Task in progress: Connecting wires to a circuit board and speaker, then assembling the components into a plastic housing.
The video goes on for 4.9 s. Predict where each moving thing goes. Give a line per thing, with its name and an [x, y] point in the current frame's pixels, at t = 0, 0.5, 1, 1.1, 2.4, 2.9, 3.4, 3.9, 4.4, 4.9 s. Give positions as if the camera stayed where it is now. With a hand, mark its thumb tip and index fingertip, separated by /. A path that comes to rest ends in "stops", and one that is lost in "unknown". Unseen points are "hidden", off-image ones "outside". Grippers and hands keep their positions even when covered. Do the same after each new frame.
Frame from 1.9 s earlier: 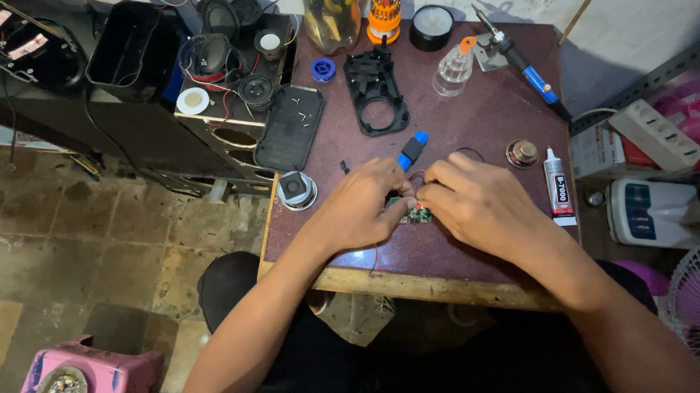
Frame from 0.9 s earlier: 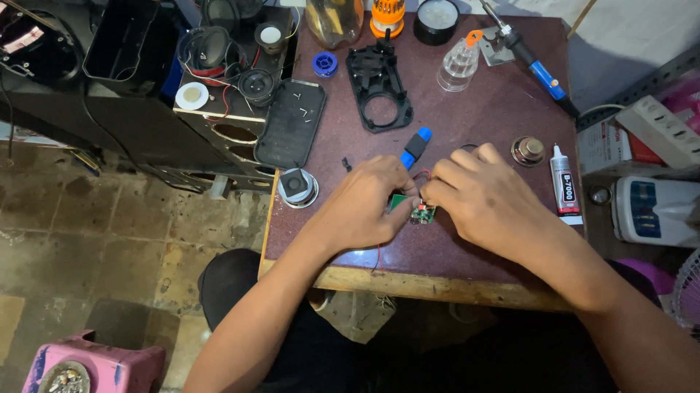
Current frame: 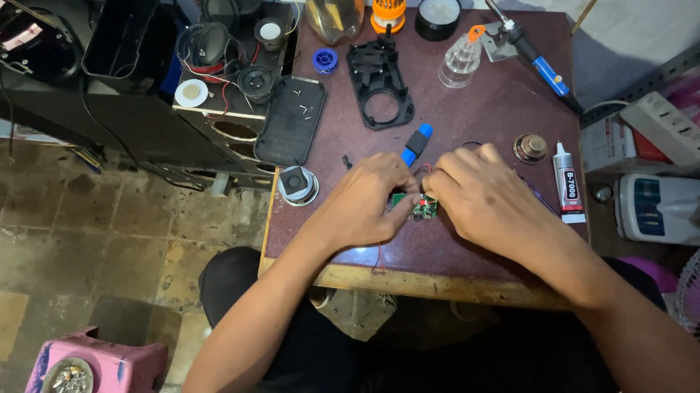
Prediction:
right hand: [436, 184]/[445, 200] [439, 186]/[442, 199] [439, 186]/[443, 203] [439, 186]/[445, 203] [430, 186]/[436, 200] [425, 187]/[439, 197] [426, 195]/[442, 200] [426, 194]/[444, 202] [432, 184]/[444, 192] [432, 186]/[438, 190]

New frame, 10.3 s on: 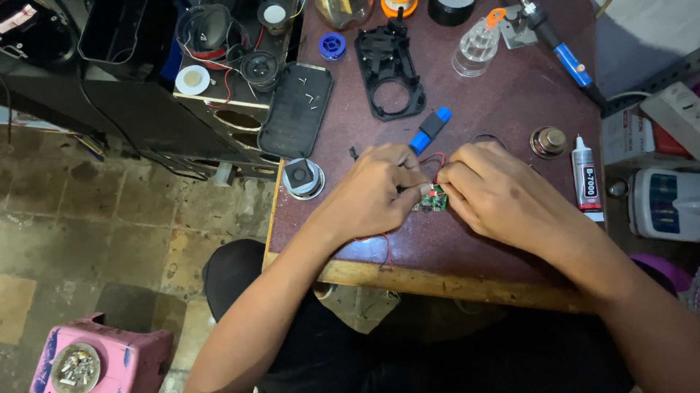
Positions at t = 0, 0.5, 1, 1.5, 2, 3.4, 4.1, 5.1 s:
red-black speaker wire with white plug: hidden hidden hidden hidden [459, 174] [492, 148] [500, 142] [500, 142]
left hand: [418, 190]/[427, 191] [422, 189]/[431, 190] [417, 188]/[424, 196] [421, 189]/[427, 194] [430, 190]/[435, 193] [424, 206]/[428, 177] [423, 205]/[437, 174] [417, 197]/[444, 167]
right hand: [444, 182]/[448, 184] [444, 181]/[442, 178] [440, 177]/[454, 188] [442, 181]/[455, 193] [460, 172]/[461, 173] [494, 152]/[496, 138] [455, 226]/[461, 185] [430, 208]/[447, 193]

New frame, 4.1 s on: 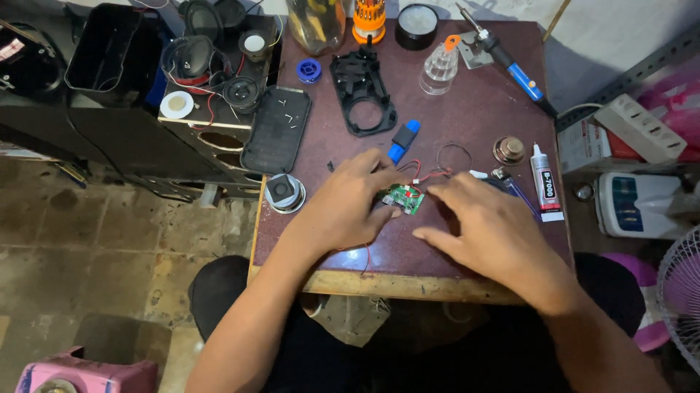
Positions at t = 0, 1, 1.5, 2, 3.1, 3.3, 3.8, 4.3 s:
small green circuit board: [404, 199] [401, 199] [397, 199] [391, 190] [382, 192] [383, 190] [391, 211] [392, 219]
blue battery with black foam pad: [404, 140] [404, 140] [404, 140] [404, 140] [402, 145] [408, 136] [444, 189] [432, 190]
left hand: [396, 213]/[407, 183] [389, 205]/[412, 176] [389, 207]/[411, 175] [386, 208]/[398, 171] [370, 213]/[376, 174] [377, 212]/[378, 168] [380, 239]/[384, 189] [384, 223]/[380, 188]
right hand: [426, 231]/[429, 192] [402, 215]/[416, 200] [398, 214]/[413, 201] [411, 214]/[424, 197] [413, 157]/[405, 131] [420, 151]/[417, 123] [440, 202]/[454, 179] [438, 211]/[446, 177]

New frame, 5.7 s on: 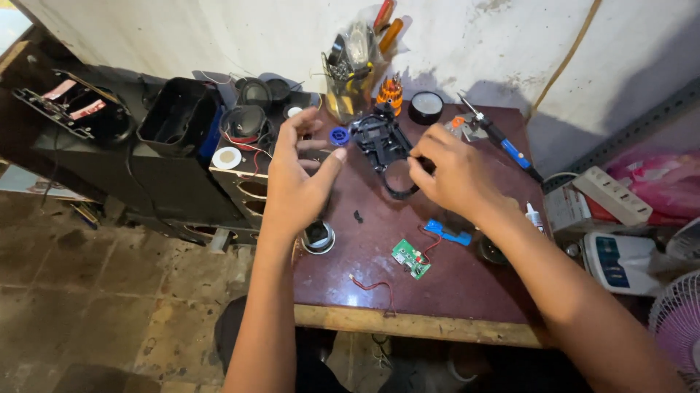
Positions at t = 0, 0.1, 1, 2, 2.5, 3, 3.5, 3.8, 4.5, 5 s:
small green circuit board: [411, 259] [411, 259] [413, 257] [409, 254] [409, 247] [421, 216] [423, 212] stops
blue battery with black foam pad: [447, 233] [447, 233] [447, 233] hidden hidden [465, 212] [470, 211] stops
black plastic housing frame with round hole: [385, 153] [387, 167] [354, 147] [391, 177] [383, 188] [398, 200] [406, 203] [407, 204] [404, 197] [403, 197]
left hand: [340, 155]/[314, 114] [362, 159]/[319, 115] [347, 172]/[323, 157] [384, 200]/[372, 180] [375, 209]/[361, 191] [392, 223]/[378, 201] [399, 230]/[384, 212] [400, 230]/[385, 212] [400, 220]/[381, 207] [400, 218]/[380, 205]
right hand: [414, 157]/[418, 159] [416, 168]/[421, 169] [431, 261]/[417, 248] [415, 276]/[400, 237] [414, 268]/[406, 230] [420, 239]/[434, 198] [417, 236]/[441, 199] stops

